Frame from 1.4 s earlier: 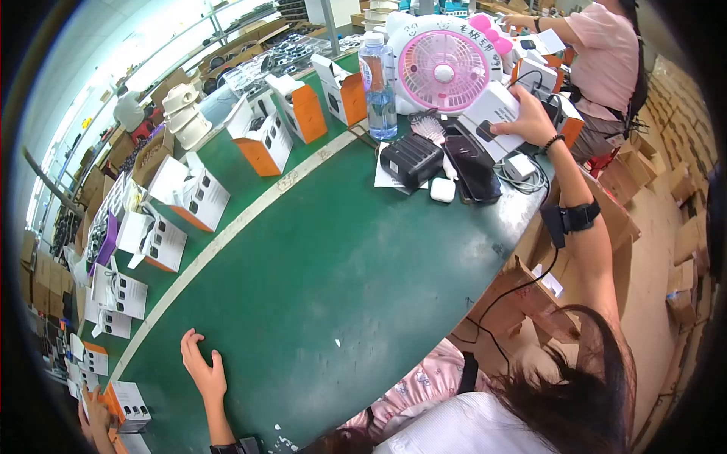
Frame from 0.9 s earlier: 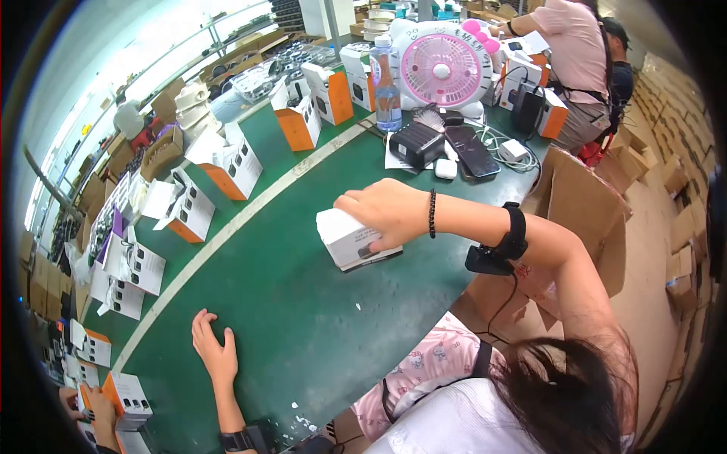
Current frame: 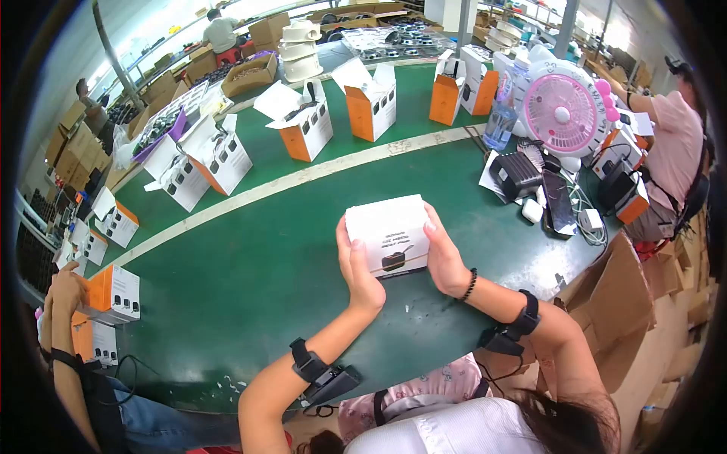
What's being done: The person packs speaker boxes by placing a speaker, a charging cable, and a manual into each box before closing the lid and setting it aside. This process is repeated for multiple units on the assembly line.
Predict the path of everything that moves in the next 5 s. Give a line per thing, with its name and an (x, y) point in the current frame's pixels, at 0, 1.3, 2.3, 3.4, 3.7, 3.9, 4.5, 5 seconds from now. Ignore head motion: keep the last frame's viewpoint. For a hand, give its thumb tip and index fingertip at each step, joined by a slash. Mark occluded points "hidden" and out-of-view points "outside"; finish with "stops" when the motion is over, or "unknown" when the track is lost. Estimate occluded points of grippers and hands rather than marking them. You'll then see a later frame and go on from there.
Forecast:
stack of user manuals: (389, 235) (297, 333) (282, 344) (261, 358) stops
black speaker: (516, 175) (516, 175) (429, 182) (364, 217) stops
white and orange speaker box: (181, 178) (181, 178) (181, 178) (181, 178) (244, 147) (250, 150) (237, 246) (237, 246)
white user manual: (493, 176) (493, 176) hidden (431, 250) (412, 268) (421, 271) (383, 245) (318, 182)
left hand: (357, 238)/(351, 211) (257, 324)/(245, 301) (285, 382)/(267, 315) (194, 263)/(176, 219) (251, 161)/(223, 140) (250, 160)/(236, 149) (156, 269)/(156, 235) (189, 305)/(201, 288)
right hand: (420, 226)/(408, 200) (297, 336)/(297, 296) (438, 227)/(423, 151) (397, 314)/(408, 279) (350, 307)/(353, 285) (356, 297)/(358, 277) (236, 317)/(191, 326) (169, 302)/(166, 238)

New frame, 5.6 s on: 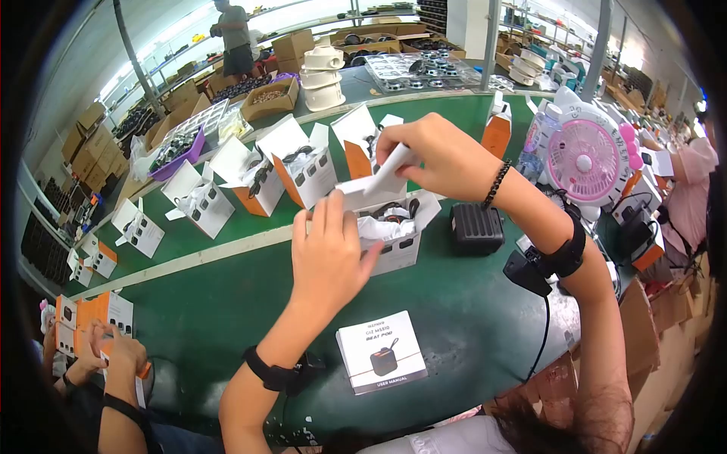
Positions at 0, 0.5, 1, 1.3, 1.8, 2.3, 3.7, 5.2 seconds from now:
white and orange speaker box: (389, 236) (389, 236) (389, 236) (389, 236) (389, 236) (389, 236) (389, 236) (332, 159)
white user manual: (384, 174) (370, 194) (352, 220) (351, 220) (354, 219) hidden hidden hidden
left hand: (371, 241)/(349, 217) (381, 256)/(381, 231) (380, 258)/(381, 234) (377, 255)/(379, 234) (379, 255)/(380, 234) (369, 259)/(368, 237) (260, 245)/(267, 233) (275, 262)/(269, 239)
right hand: (404, 166)/(392, 156) (388, 187)/(371, 182) (359, 210)/(350, 196) (351, 208)/(347, 198) (367, 214)/(364, 204) (356, 214)/(355, 208) (415, 205)/(404, 184) (348, 170)/(334, 142)

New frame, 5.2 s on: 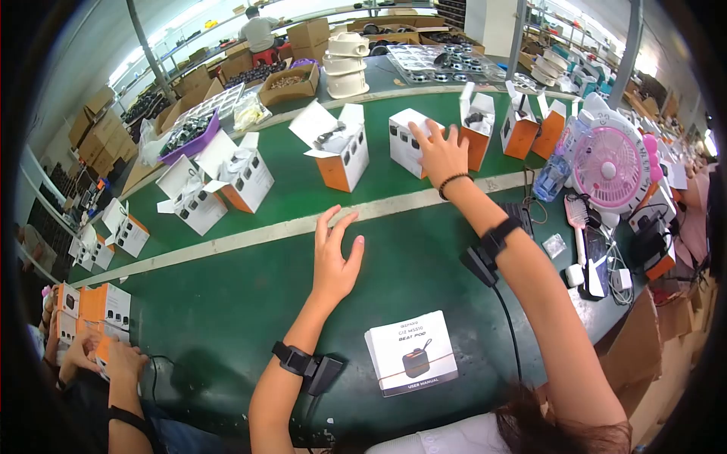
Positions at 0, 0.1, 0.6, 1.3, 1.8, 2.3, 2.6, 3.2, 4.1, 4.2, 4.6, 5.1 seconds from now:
white and orange speaker box: (416, 143) (411, 132) (428, 125) stops
white and orange speaker box: (340, 154) (340, 154) (361, 186) (293, 259) stops
white user manual: hidden hidden (402, 360) (365, 370) (312, 324) (249, 335) (223, 319) (190, 230) (208, 260) (211, 260) hidden hidden
left hand: (359, 240)/(355, 215) (350, 242)/(347, 220) (389, 374)/(387, 325) (337, 371)/(339, 341) (276, 323)/(298, 315) (269, 363)/(273, 334) (206, 343)/(231, 332) (220, 326)/(186, 283) (231, 292)/(228, 277) (231, 291)/(229, 277) (221, 295)/(218, 280) (190, 300)/(186, 286)
right hand: (425, 157)/(417, 128) (408, 139)/(396, 107) (368, 188)/(372, 183) (362, 358)/(377, 335) (307, 315)/(320, 302) (222, 333)/(234, 309) (228, 327)/(219, 293) (195, 225)/(186, 214) (218, 254)/(207, 249) (221, 257)/(210, 249) (209, 264)/(197, 255) (191, 271)/(189, 266)

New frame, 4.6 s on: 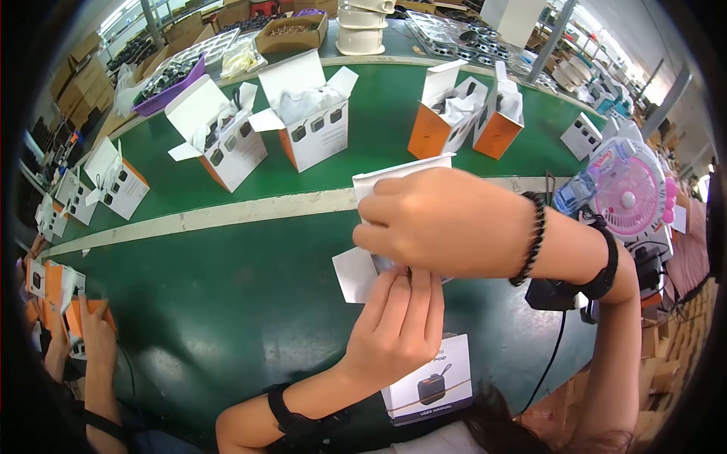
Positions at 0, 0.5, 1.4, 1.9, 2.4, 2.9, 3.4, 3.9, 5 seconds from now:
white and orange speaker box: (400, 252) (400, 252) (247, 306) (169, 341) (135, 321) (77, 323) (56, 321) hidden (60, 292)
left hand: (418, 295)/(420, 273) (356, 310)/(356, 287) (205, 298)/(207, 266) (165, 318)/(166, 290) (159, 329)/(146, 298) (91, 239)/(112, 247) (77, 253)/(93, 254) (77, 283)/(85, 274) (91, 295)/(87, 287)
right hand: (412, 250)/(395, 235) (340, 259)/(336, 250) (285, 282)/(244, 254) (197, 329)/(179, 292) (182, 340)/(157, 290) (132, 314)/(116, 289) (117, 309)/(115, 299) (99, 312)/(100, 308) (103, 307)/(87, 289)

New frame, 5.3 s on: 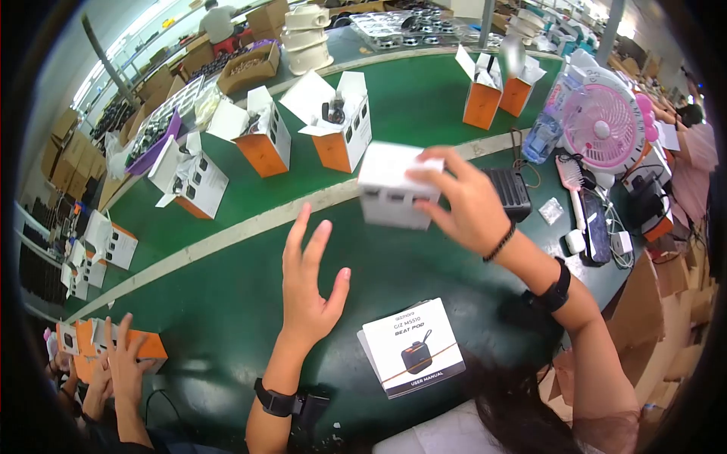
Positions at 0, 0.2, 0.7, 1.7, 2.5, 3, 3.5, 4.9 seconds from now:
white and orange speaker box: (399, 185) (410, 123) hidden hidden hidden hidden hidden hidden
white and orange speaker box: (341, 131) (341, 131) (363, 139) (323, 243) (313, 239) stops
white user manual: hidden hidden (380, 371) (373, 367) (299, 373) (293, 346) (286, 358) (280, 216)
left hand: (340, 266)/(334, 225) (316, 271)/(311, 238) (289, 293)/(290, 280) (288, 291)/(280, 271) (317, 401)/(307, 338) (314, 392)/(327, 364) (294, 433)/(307, 315) (334, 288)/(322, 247)
right hand: (425, 205)/(419, 178) (420, 129)/(420, 97) (363, 145)/(367, 147) (367, 368)/(377, 344) (275, 396)/(297, 377) (308, 389)/(276, 354) (320, 406)/(291, 386) (268, 211)/(252, 199)

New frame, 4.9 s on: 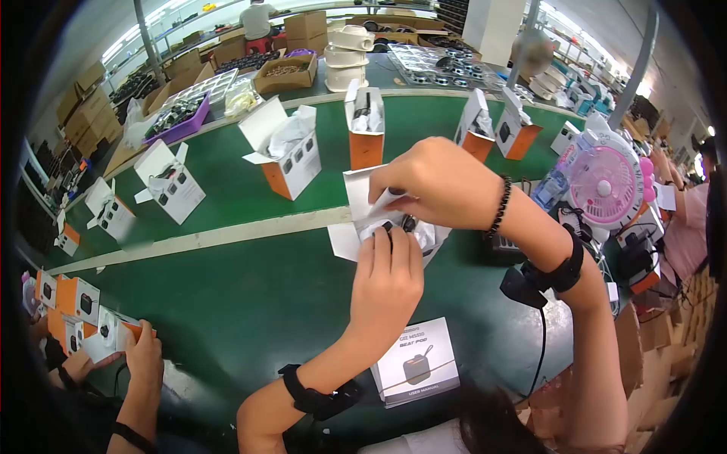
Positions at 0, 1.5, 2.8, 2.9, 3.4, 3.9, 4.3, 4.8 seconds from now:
white and orange speaker box: (398, 236) (398, 236) (399, 221) (396, 218) (404, 117) (440, 92) stops
white and orange speaker box: (174, 188) (174, 188) (174, 188) (174, 188) (174, 188) (352, 124) (337, 229) (345, 224)
white user manual: hidden hidden hidden hidden hidden hidden (416, 410) (383, 385)
left hand: (401, 266)/(404, 236) (232, 154)/(247, 127) (373, 236)/(394, 197) (373, 256)/(393, 209) (307, 245)/(300, 211) (261, 229)/(270, 223) (263, 229)/(286, 230) (249, 236)/(270, 215)
right hand: (392, 205)/(385, 195) (488, 157)/(467, 115) (422, 237)/(403, 210) (421, 256)/(401, 219) (402, 140)/(410, 98) (351, 155)/(353, 145) (374, 282)/(375, 263) (389, 338)/(399, 325)

